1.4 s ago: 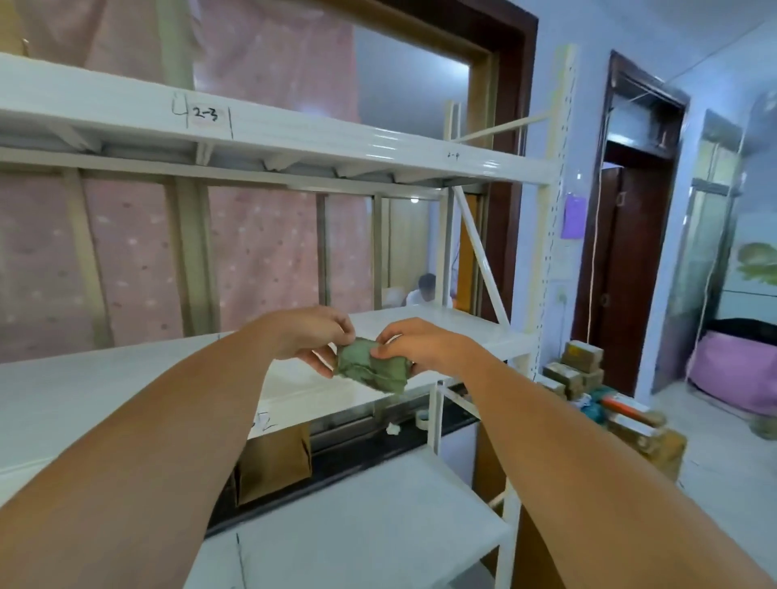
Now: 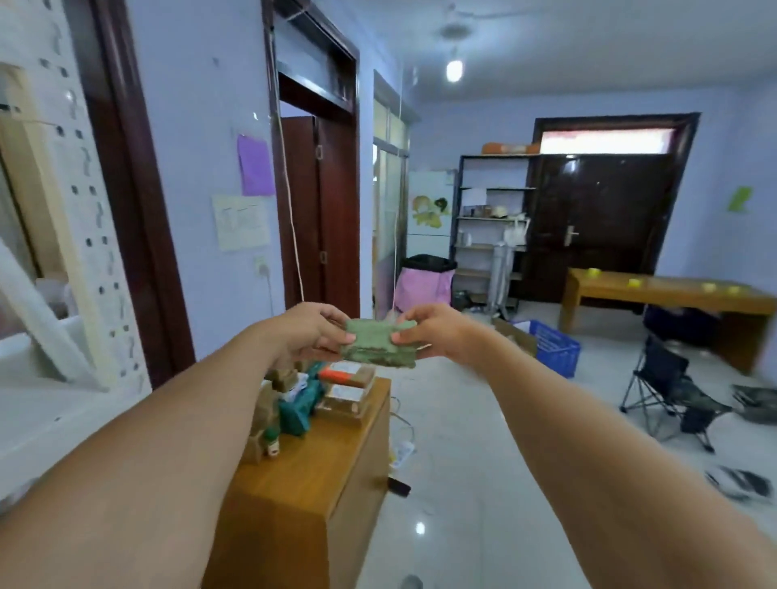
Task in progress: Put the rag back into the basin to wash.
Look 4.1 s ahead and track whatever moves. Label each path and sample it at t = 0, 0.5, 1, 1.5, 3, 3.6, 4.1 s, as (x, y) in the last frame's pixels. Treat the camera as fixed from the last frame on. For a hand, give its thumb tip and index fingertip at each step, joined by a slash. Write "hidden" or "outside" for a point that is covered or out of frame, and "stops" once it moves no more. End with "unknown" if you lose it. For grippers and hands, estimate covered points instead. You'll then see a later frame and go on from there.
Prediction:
green rag: (380, 342) (417, 347) (417, 404) (414, 491) hidden outside outside
left hand: (355, 343)/(352, 329) (400, 345)/(401, 334) (404, 398)/(404, 391) (405, 485)/(402, 477) outside outside outside
right hand: (392, 341)/(395, 331) (425, 345)/(433, 337) (425, 403)/(433, 399) (424, 491)/(430, 487) outside outside outside

